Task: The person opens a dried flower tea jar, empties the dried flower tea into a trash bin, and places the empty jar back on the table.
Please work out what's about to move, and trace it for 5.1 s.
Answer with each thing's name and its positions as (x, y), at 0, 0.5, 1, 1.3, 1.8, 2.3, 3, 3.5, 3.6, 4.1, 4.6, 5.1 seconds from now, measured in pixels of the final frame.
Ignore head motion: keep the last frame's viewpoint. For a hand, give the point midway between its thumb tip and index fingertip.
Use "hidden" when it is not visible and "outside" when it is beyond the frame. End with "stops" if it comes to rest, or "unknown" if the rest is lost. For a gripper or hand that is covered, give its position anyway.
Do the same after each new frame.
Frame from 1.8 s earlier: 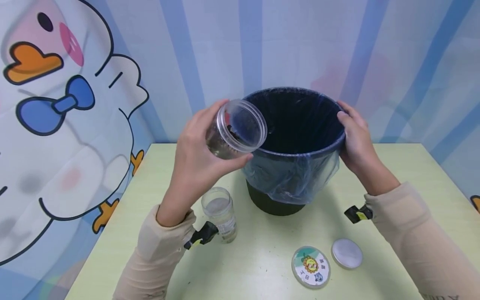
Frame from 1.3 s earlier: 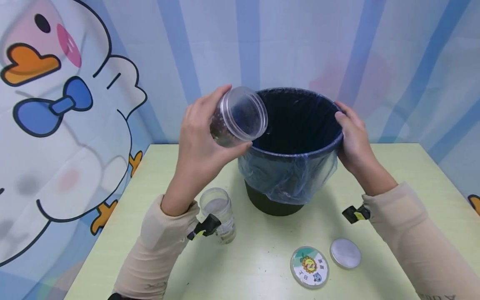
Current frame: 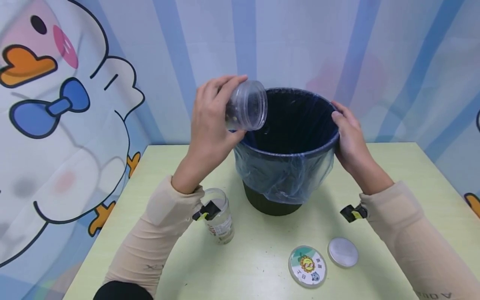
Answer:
clear wide plastic tea jar: (243, 106) (250, 107) (255, 108) (257, 109) (260, 111) (261, 111) (263, 112) (264, 112) (264, 112) (264, 112) (267, 113) (269, 112)
left hand: (245, 107) (250, 106) (254, 107) (258, 109) (260, 109) (261, 105) (263, 103) (266, 103) (266, 103) (266, 105) (269, 107) (272, 109)

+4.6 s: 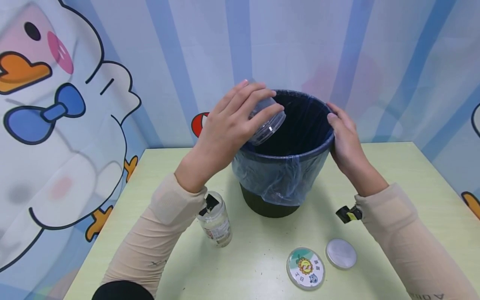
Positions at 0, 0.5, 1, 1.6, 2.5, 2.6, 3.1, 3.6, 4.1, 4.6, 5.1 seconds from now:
clear wide plastic tea jar: (262, 115) (263, 115) (265, 116) (264, 115) (255, 113) (252, 112) (244, 108) (236, 105) (232, 114) (233, 132) (230, 147)
left hand: (264, 109) (266, 111) (268, 112) (269, 114) (256, 103) (253, 103) (246, 110) (237, 106) (236, 114) (237, 130) (234, 143)

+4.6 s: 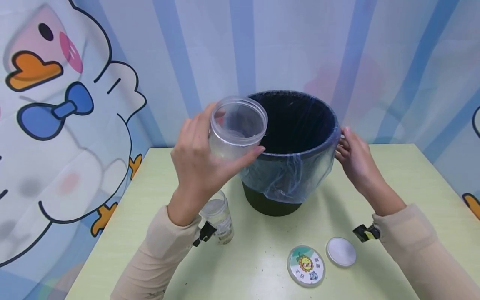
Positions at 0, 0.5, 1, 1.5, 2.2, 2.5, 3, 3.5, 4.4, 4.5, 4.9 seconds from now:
clear wide plastic tea jar: (236, 131) (233, 145) (237, 170) (247, 192) (264, 216) (265, 220) (265, 226) (267, 232) (266, 237) stops
left hand: (241, 128) (238, 142) (241, 166) (251, 186) (265, 208) (266, 212) (266, 218) (267, 225) (265, 230) stops
right hand: (330, 130) (333, 140) (331, 148) (336, 153) (338, 160) (338, 163) (336, 166) (337, 171) (336, 175) stops

